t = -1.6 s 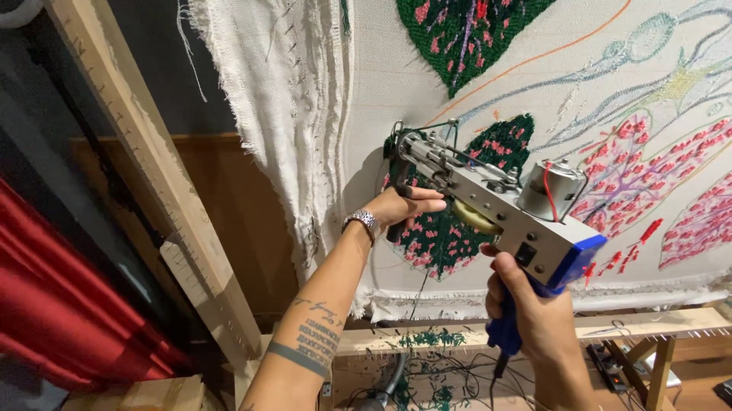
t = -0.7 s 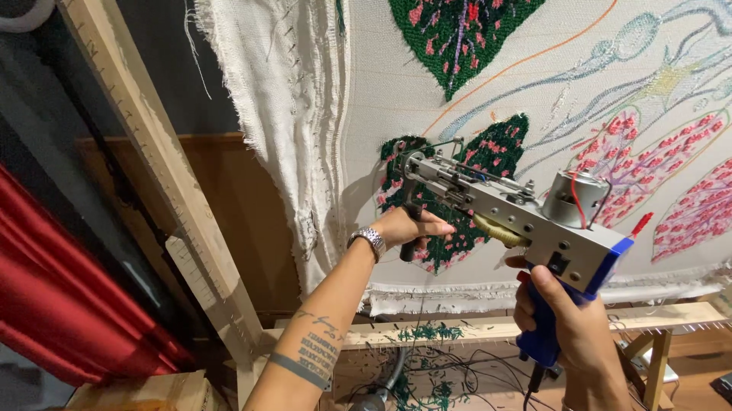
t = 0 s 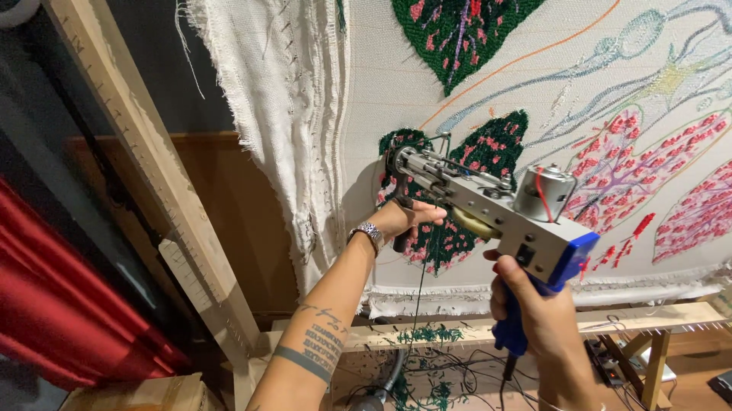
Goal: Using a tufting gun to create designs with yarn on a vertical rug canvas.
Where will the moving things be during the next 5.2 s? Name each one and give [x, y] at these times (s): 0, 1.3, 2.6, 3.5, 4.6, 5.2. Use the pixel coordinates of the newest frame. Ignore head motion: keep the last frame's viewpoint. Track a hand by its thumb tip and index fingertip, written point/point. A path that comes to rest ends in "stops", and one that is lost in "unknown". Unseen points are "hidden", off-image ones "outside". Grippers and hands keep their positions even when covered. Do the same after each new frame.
silver and blue tufting gun: [507, 219] [497, 209] [527, 226] [477, 217] [485, 216] [515, 217]
left hand: [442, 213]/[443, 217] [437, 194]/[436, 192] [449, 226]/[452, 224] [425, 201]/[423, 202] [424, 195]/[429, 193] [443, 198]/[444, 193]
right hand: [504, 261]/[491, 256] [487, 248]/[482, 253] [535, 270]/[513, 261] [468, 256]/[470, 262] [479, 253]/[472, 256] [512, 258]/[498, 255]

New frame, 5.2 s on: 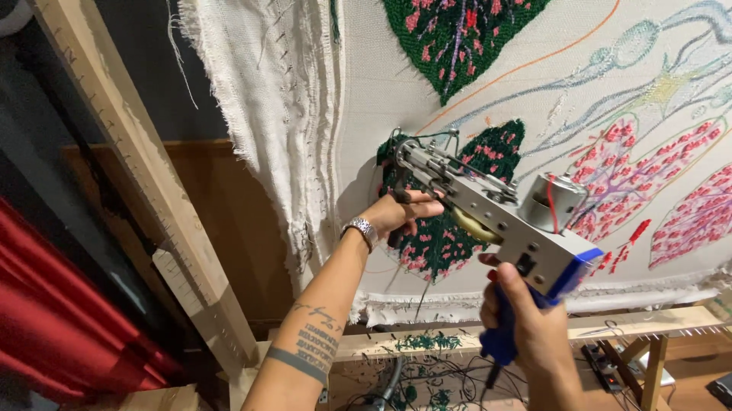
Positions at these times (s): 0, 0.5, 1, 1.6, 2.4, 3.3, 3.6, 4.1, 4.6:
silver and blue tufting gun: [509, 226] [562, 247] [522, 237] [511, 231] [480, 234] [520, 246] [556, 255] [586, 269] [601, 281]
left hand: [438, 207]/[440, 202] [466, 225]/[469, 229] [446, 237]/[444, 240] [447, 229]/[446, 231] [414, 215]/[409, 213] [447, 223]/[448, 221] [462, 227]/[465, 229] [408, 188]/[395, 178] [386, 163]/[382, 158]
right hand: [505, 268]/[493, 264] [589, 310]/[544, 282] [531, 284]/[508, 272] [513, 271]/[498, 267] [477, 273]/[465, 277] [526, 293]/[502, 279] [576, 313]/[547, 285] [615, 352]/[552, 307] [637, 367]/[555, 310]

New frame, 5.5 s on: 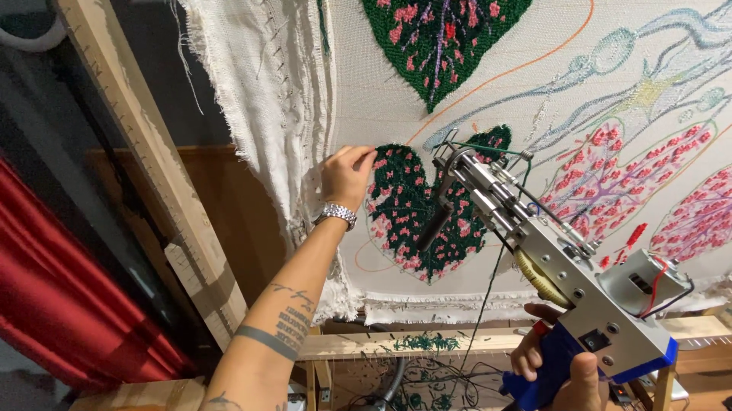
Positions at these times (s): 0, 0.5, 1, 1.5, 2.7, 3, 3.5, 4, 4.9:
silver and blue tufting gun: [566, 276] [559, 274] [566, 277] [570, 281] [578, 287] [575, 288] [505, 311] [484, 301] [527, 310]
left hand: [375, 154]/[372, 149] [364, 149]/[362, 149] [385, 166]/[376, 138] [372, 170]/[386, 142] [397, 156]/[394, 155] [360, 167]/[363, 182] [407, 296]/[401, 274] [389, 311]/[395, 309] [427, 324]/[430, 319]
right hand: [596, 359]/[534, 311] [589, 356]/[530, 311] [596, 362]/[535, 316] [594, 357]/[537, 320] [601, 366]/[546, 326] [601, 369]/[546, 325] [548, 391]/[509, 364] [525, 337]/[504, 333] [570, 341]/[556, 343]

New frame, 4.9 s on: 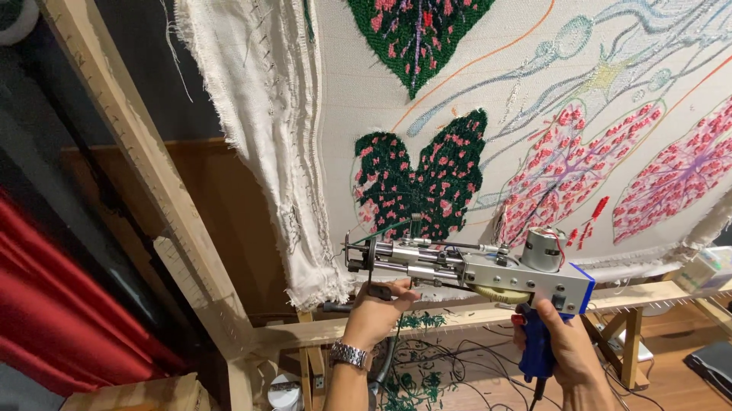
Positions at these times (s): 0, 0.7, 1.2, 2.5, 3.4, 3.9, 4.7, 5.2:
silver and blue tufting gun: [503, 277] [497, 259] [479, 238] [471, 234] [463, 227] [444, 222] [444, 219] [485, 235]
dark green yarn strand: [397, 331] [397, 331] [397, 331] [397, 331] [397, 331] [397, 331] [387, 283] [382, 257]
left hand: [412, 298]/[415, 294] [399, 261]/[400, 264] [396, 230]/[398, 234] [392, 231]/[395, 227] [391, 220]/[394, 232] [385, 208]/[390, 218] [382, 203]/[385, 203] [425, 234]/[431, 235]
right hand: [542, 301]/[530, 306] [501, 305]/[505, 299] [476, 288]/[477, 278] [470, 281]/[474, 271] [462, 275]/[466, 274] [435, 264]/[440, 266] [436, 261]/[437, 256] [485, 286]/[490, 279]

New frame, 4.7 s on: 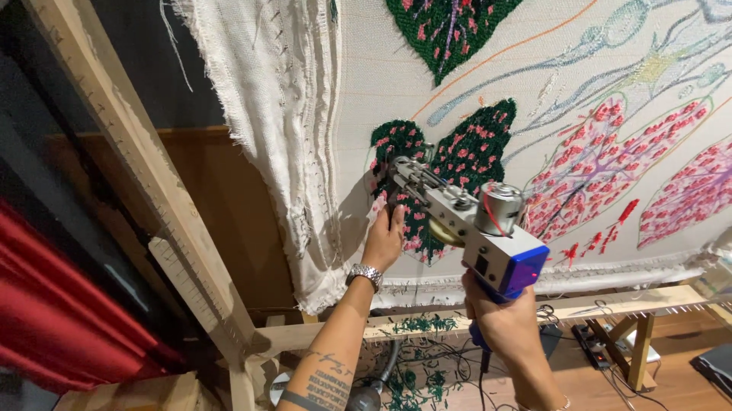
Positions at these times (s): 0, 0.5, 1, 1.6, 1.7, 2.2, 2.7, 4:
silver and blue tufting gun: [472, 227] [518, 247] [542, 265] [574, 271] [577, 273] [575, 274] [558, 263] [557, 268]
dark green yarn strand: [430, 292] [429, 291] [438, 290] [446, 290] [451, 291] [445, 295] [443, 291] [440, 287]
left hand: [401, 205]/[403, 204] [448, 242]/[454, 242] [457, 240]/[459, 239] [461, 249]/[466, 253] [471, 246]/[473, 251] [460, 268]/[452, 266] [465, 252]/[463, 254] [463, 248]/[462, 256]
right hand: [466, 277]/[467, 271] [520, 307]/[524, 298] [543, 327]/[528, 314] [579, 339]/[564, 317] [582, 341]/[561, 314] [584, 343]/[561, 316] [564, 328]/[549, 316] [567, 329]/[545, 307]

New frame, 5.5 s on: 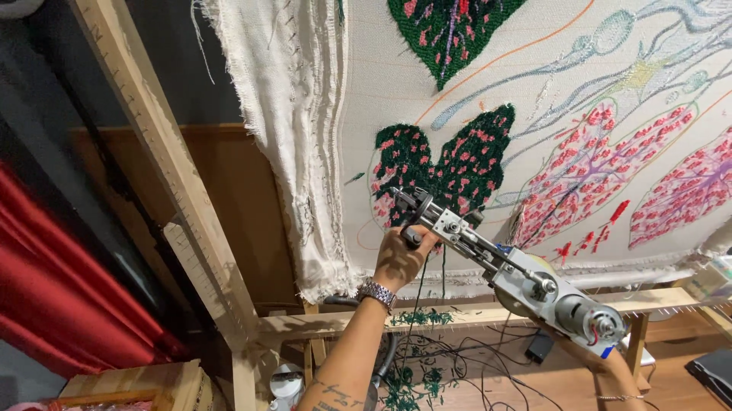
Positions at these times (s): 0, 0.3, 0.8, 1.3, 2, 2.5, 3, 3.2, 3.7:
silver and blue tufting gun: [524, 280] [513, 290] [490, 307] [450, 322] [431, 341] [427, 355] [350, 369] [335, 391] [355, 389]
dark green yarn strand: [422, 280] [421, 282] [429, 276] [470, 219] [503, 223] [508, 229] [524, 298] [518, 299] [492, 305]
left hand: [436, 235]/[435, 238] [432, 221]/[426, 227] [434, 225]/[433, 228] [392, 234]/[414, 228] [367, 236]/[397, 241] [402, 255]/[410, 250] [395, 260]/[389, 286] [409, 291]/[393, 322] [400, 303]/[387, 331]
right hand: [541, 330]/[536, 305] [531, 343]/[520, 321] [458, 257]/[444, 247] [550, 214]/[532, 223] [597, 204]/[586, 226] [583, 206]/[571, 205] [555, 209]/[549, 192] [541, 214]/[527, 202] [515, 246]/[503, 241]

